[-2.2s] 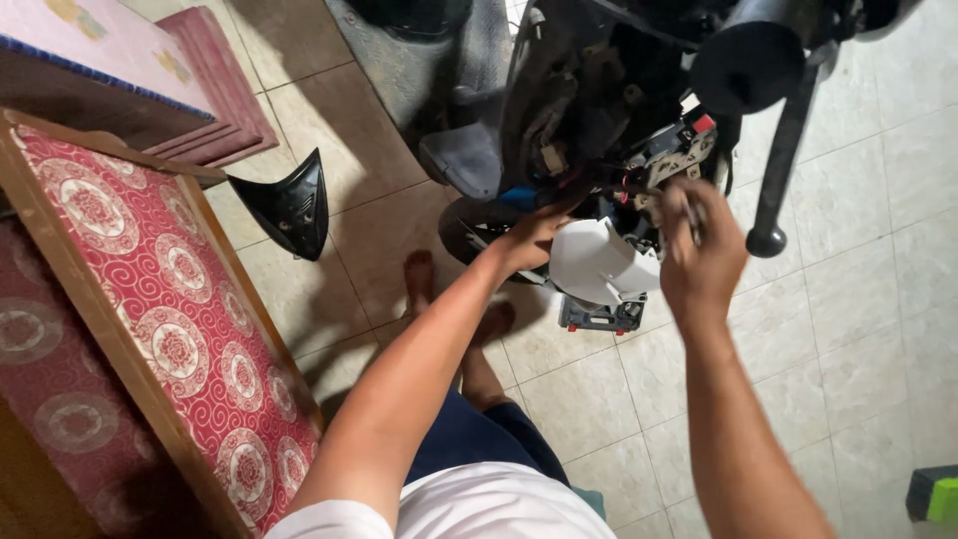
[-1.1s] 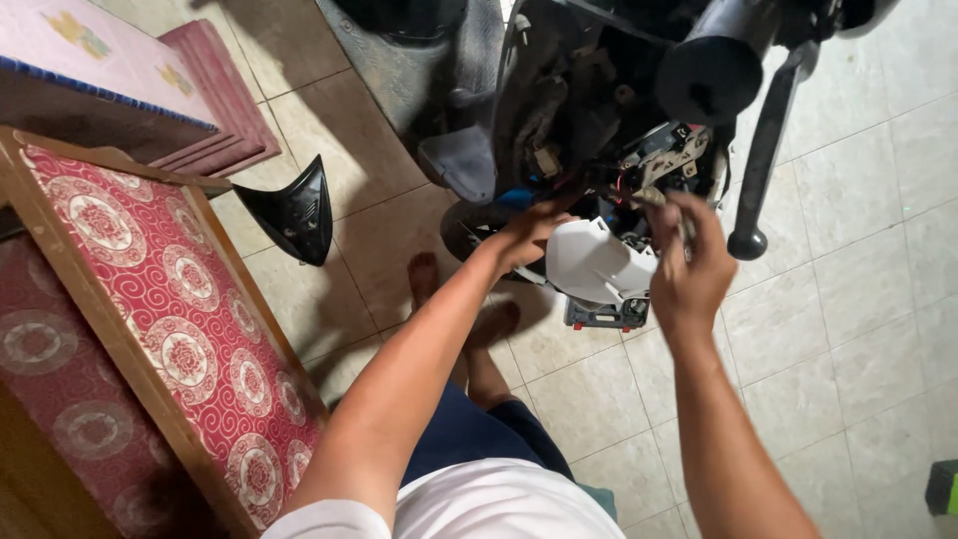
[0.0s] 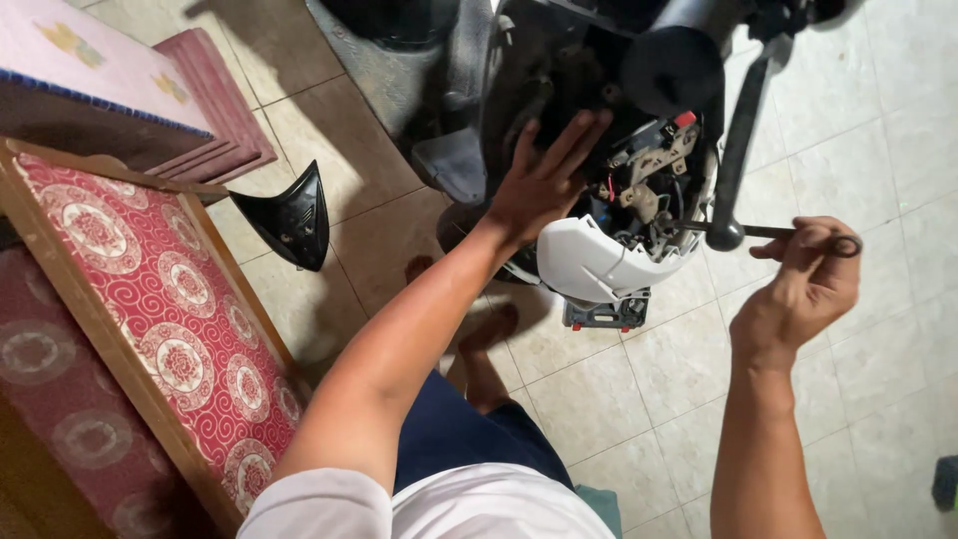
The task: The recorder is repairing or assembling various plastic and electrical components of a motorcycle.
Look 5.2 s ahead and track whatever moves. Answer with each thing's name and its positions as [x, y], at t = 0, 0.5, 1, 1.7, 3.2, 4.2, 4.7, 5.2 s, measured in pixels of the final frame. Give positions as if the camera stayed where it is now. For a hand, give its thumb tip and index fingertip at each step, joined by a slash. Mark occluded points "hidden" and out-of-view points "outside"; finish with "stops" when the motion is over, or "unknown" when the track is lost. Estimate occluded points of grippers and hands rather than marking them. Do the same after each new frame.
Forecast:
metal T-handle socket wrench: [766, 232] [743, 252] [709, 239] stops
left hand: [583, 180]/[582, 169] [581, 181]/[589, 160] [580, 162]/[580, 138] [584, 167]/[582, 151] [582, 172]/[581, 147] [585, 168]/[584, 143] [584, 163]/[583, 139] [586, 168]/[586, 148]
right hand: [825, 229]/[795, 233] [796, 249]/[777, 252] [760, 233]/[741, 231] [753, 229]/[734, 227] [753, 231]/[732, 230] [755, 234]/[736, 231] stops

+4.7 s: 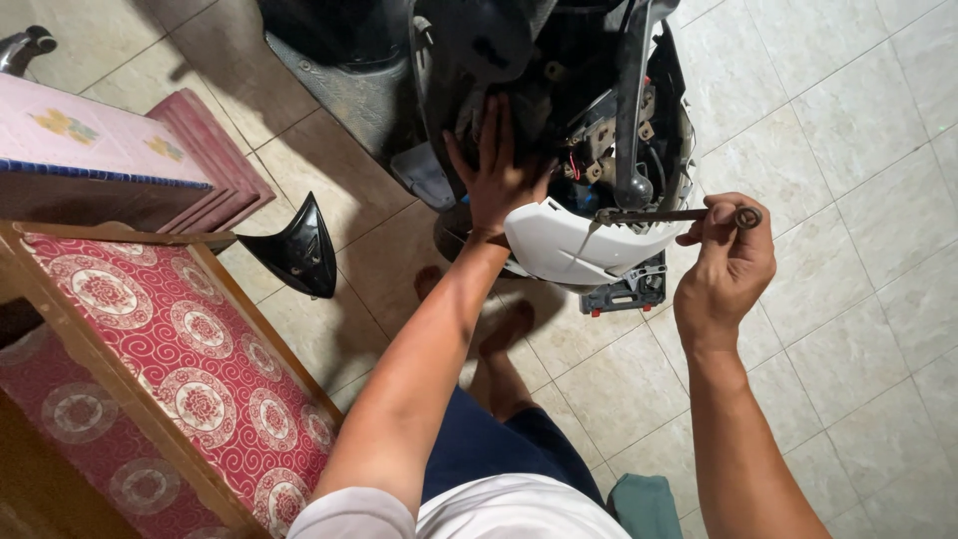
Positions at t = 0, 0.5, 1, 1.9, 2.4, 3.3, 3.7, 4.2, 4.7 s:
metal T-handle socket wrench: [678, 216] [680, 211] [682, 210] [685, 210] [683, 210] [688, 207] [683, 208] [686, 210] [697, 209]
left hand: [553, 155]/[549, 132] [555, 160]/[552, 140] [558, 156]/[554, 135] [555, 156]/[552, 133] [558, 158]/[550, 139] [561, 158]/[557, 146] [560, 158]/[556, 143] [562, 154]/[558, 134] [489, 205]/[485, 189]

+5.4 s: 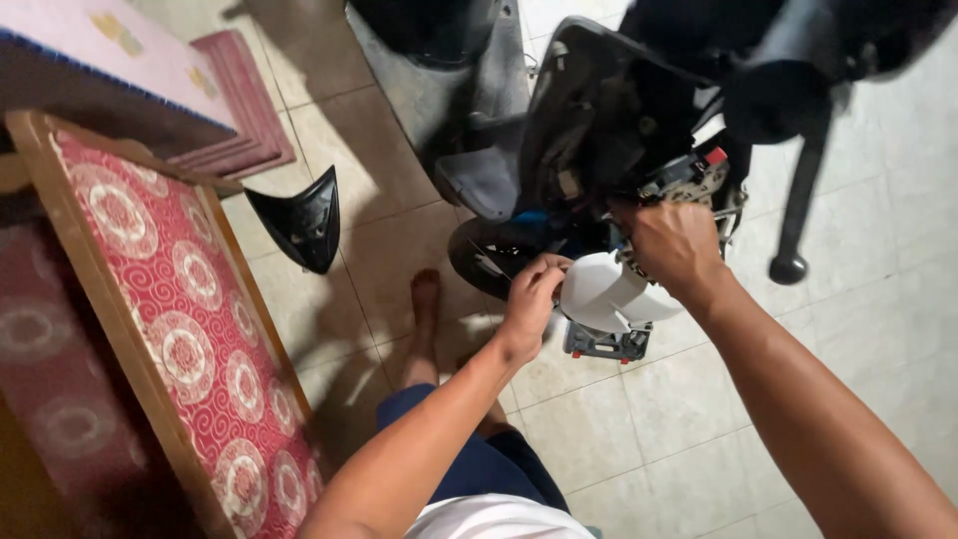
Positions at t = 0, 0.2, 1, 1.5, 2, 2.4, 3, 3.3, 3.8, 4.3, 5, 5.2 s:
metal T-handle socket wrench: [629, 252] [632, 229] [642, 231] [640, 233] [636, 234] [636, 233] [631, 243] [636, 249] [639, 236] [635, 235] [647, 243] [647, 239]
left hand: [561, 269]/[573, 266] [569, 263]/[581, 253] [601, 230]/[608, 226] [600, 223]/[605, 210] [607, 253]/[607, 243] [603, 242]/[604, 241] [600, 232]/[603, 232] [596, 227]/[597, 232] [597, 227]/[604, 224] [604, 249]/[603, 233] [591, 238]/[597, 223] [595, 226]/[599, 230]
right hand: [635, 221]/[617, 213] [635, 234]/[607, 203] [635, 232]/[605, 199] [626, 228]/[605, 202] [643, 231]/[604, 196] [642, 235]/[604, 199] [634, 239]/[598, 201] [615, 223]/[602, 203] [643, 248]/[603, 201] [632, 236]/[594, 199] [643, 229]/[603, 194] [635, 230]/[606, 204]

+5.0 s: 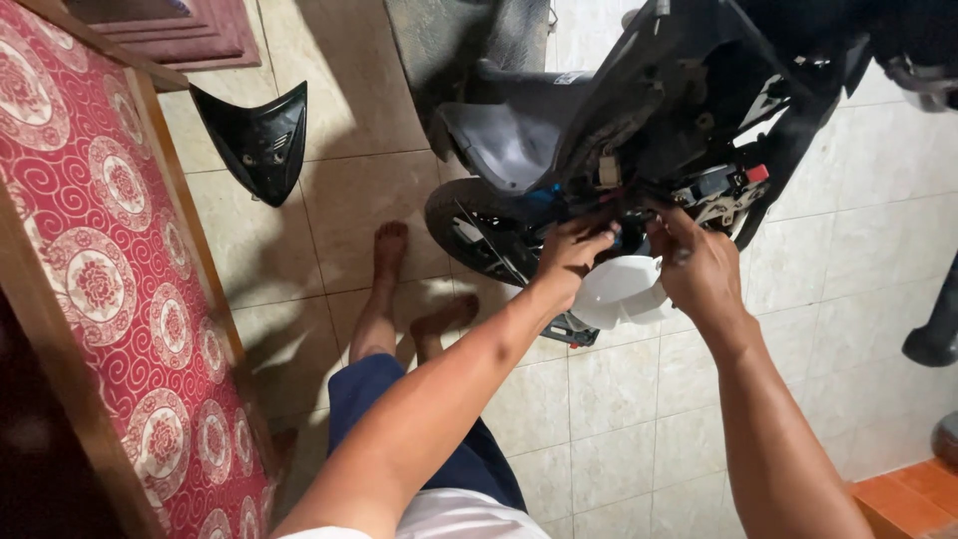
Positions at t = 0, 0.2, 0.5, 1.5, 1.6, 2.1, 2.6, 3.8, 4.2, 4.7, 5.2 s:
metal T-handle socket wrench: [681, 256] [680, 252] [664, 256] [672, 247] [673, 244] [657, 244] [661, 220] [799, 182] [758, 180] [756, 173] [749, 171]
left hand: [608, 233]/[616, 218] [607, 219]/[610, 223] [610, 206]/[620, 208] [606, 215]/[614, 209] [606, 221]/[616, 207] [599, 217]/[601, 204] [602, 238]/[604, 230] [609, 244]/[622, 220] stops
right hand: [679, 240]/[646, 194] [669, 239]/[645, 205] [661, 252]/[638, 212] [665, 253]/[634, 215] [648, 227]/[638, 209] [639, 220]/[638, 213] [641, 205]/[653, 200] [764, 165]/[754, 166] [718, 185]/[707, 177] [719, 176]/[714, 162] [718, 175]/[720, 165]

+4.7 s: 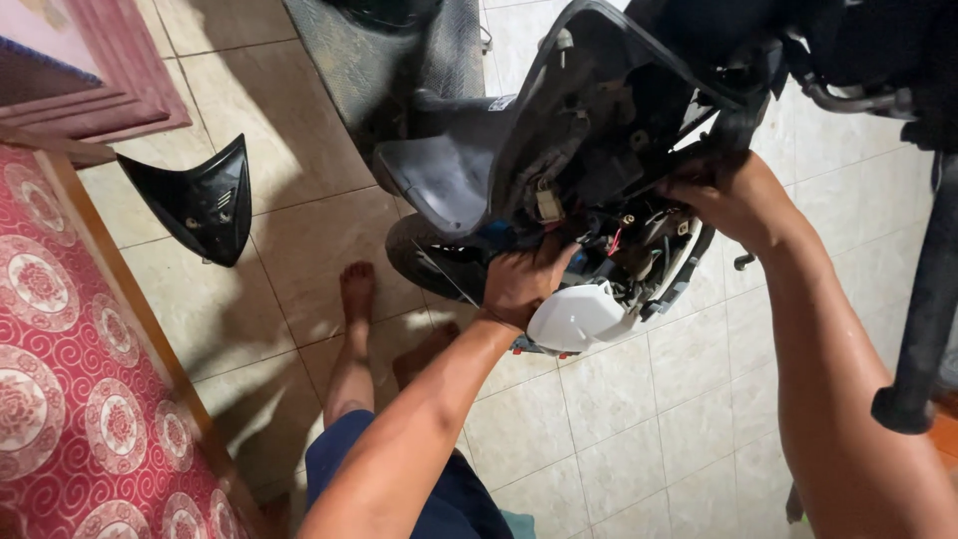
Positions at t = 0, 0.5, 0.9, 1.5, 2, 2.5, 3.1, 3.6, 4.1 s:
metal T-handle socket wrench: [704, 183] [698, 178] [702, 175] [688, 172] [665, 167] [688, 176] [688, 172] [671, 178] [775, 268]
left hand: [564, 276]/[576, 242] [566, 277]/[578, 242] [562, 272]/[578, 240] [561, 275]/[569, 249] [562, 264]/[563, 244] [559, 269]/[557, 258] [568, 256]/[560, 242] [556, 281]/[554, 272] [555, 279]/[554, 260]
right hand: [666, 189]/[660, 174] [666, 186]/[668, 173] [673, 180]/[670, 168] [660, 164]/[679, 166] [649, 160]/[665, 168] [657, 170]/[671, 157] [659, 198]/[661, 176] [652, 217]/[670, 196] [718, 240]/[712, 254]

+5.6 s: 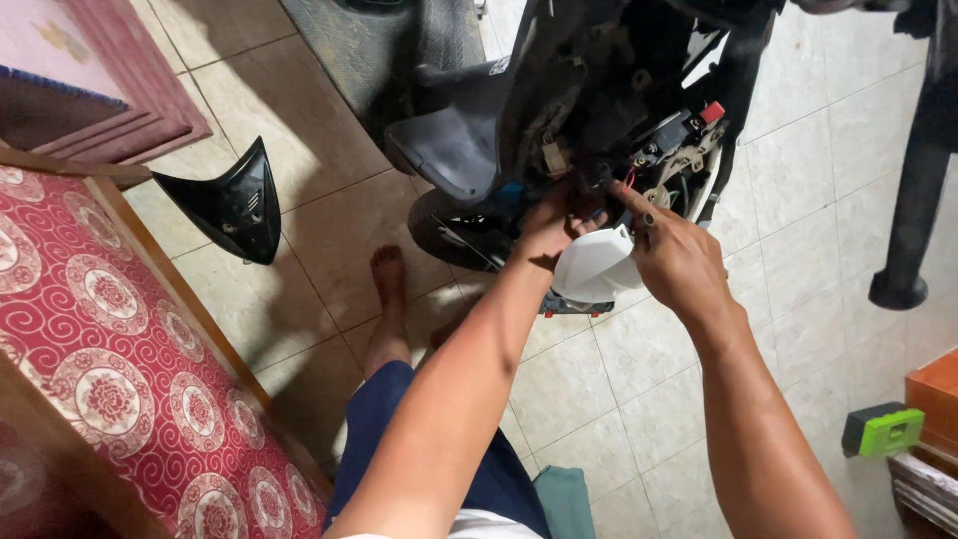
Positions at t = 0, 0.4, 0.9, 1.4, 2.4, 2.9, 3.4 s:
metal T-handle socket wrench: [647, 222] [638, 207] [634, 198] [640, 202] [648, 218] stops
left hand: [575, 176]/[587, 182] [570, 173]/[584, 166] [570, 181]/[572, 166] [551, 180]/[549, 174] [566, 170]/[570, 154] [577, 172]/[568, 154] [577, 167]/[566, 148]
right hand: [638, 224]/[616, 183] [632, 224]/[615, 179] [625, 215]/[614, 174] [624, 217]/[612, 179] [621, 231]/[609, 210] [615, 230]/[601, 203] [613, 225]/[598, 193]

